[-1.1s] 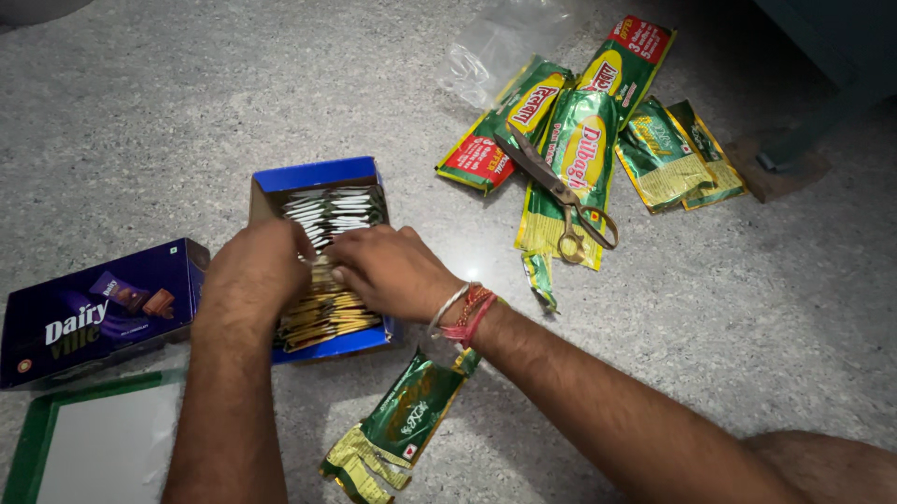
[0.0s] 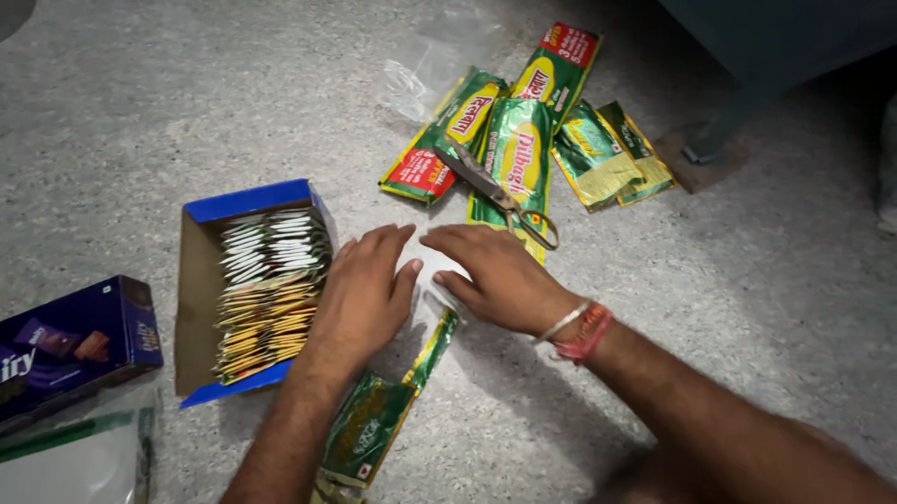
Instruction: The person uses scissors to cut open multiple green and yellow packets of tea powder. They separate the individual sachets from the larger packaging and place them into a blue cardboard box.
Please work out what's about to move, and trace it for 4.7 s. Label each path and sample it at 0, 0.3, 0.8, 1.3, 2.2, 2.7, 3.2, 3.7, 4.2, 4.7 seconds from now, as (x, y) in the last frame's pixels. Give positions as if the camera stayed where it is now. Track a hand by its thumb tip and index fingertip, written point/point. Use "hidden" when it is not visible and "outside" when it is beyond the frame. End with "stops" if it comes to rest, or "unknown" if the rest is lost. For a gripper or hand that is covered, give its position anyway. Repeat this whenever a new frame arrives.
brass-handled scissors: (498, 196) (498, 196) (498, 196) (498, 196) (512, 209) (556, 137) (580, 118) (593, 98) (583, 104) (606, 88)
long green and yellow Dilbagh packet: (516, 168) (516, 168) (516, 168) (516, 168) (516, 168) (577, 150) (587, 228) (717, 194) stops
long green packet with red end: (552, 74) (552, 74) (552, 74) (552, 74) (552, 74) (552, 74) (552, 74) (552, 74) (552, 74) (600, 107)
small green and gold pouch: (362, 434) (362, 434) (390, 416) (471, 310) (509, 290) (524, 284) stops
small green and gold pouch: (594, 157) (594, 157) (594, 157) (594, 157) (594, 157) (594, 157) (594, 157) (610, 141) (628, 193) (608, 261)
small dark green and gold pouch: (636, 154) (636, 154) (636, 154) (636, 154) (636, 154) (636, 154) (636, 154) (654, 156) (663, 200) (694, 202)
narrow green and yellow wrapper strip: (433, 347) (433, 347) (485, 324) (527, 347) stops
left hand: (417, 265)/(411, 228) (423, 286)/(422, 260) (408, 298)/(425, 269) (462, 315)/(450, 261) (534, 337)/(500, 264) (558, 229)/(534, 191) (598, 222)/(585, 170) (655, 235)/(661, 187) (572, 163)/(592, 153) (567, 144)/(551, 135)
right hand: (440, 281)/(427, 240) (462, 288)/(452, 255) (420, 399)/(423, 387) (482, 257)/(478, 224) (513, 254)/(516, 255) (552, 192)/(557, 173) (580, 172)/(594, 143) (596, 154)/(614, 115) (596, 160)/(606, 118) (611, 144)/(623, 106)

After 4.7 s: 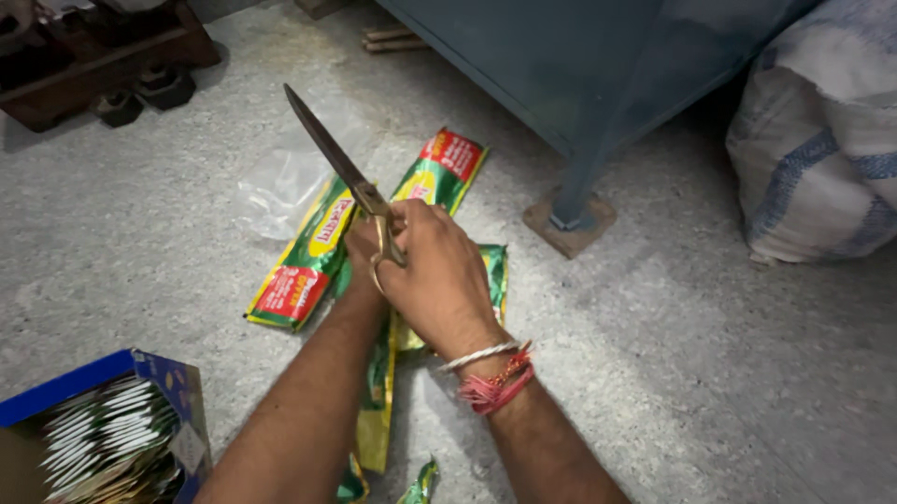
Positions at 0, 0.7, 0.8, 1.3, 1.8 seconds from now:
brass-handled scissors: (367, 196) (355, 197) (352, 205) (332, 228) (325, 240)
long green packet with red end: (435, 179) (325, 120) (340, 198) (331, 333) (331, 333)
small green and gold pouch: (350, 483) (350, 483) (350, 483) outside (337, 441)
left hand: (411, 221)/(401, 211) (310, 187)/(302, 192) (315, 241)/(293, 255) outside/(300, 401) (368, 375)/(330, 325)
right hand: (383, 255)/(389, 212) (375, 265)/(377, 213) (373, 267)/(375, 214) (362, 281)/(363, 234) (355, 290)/(359, 249)

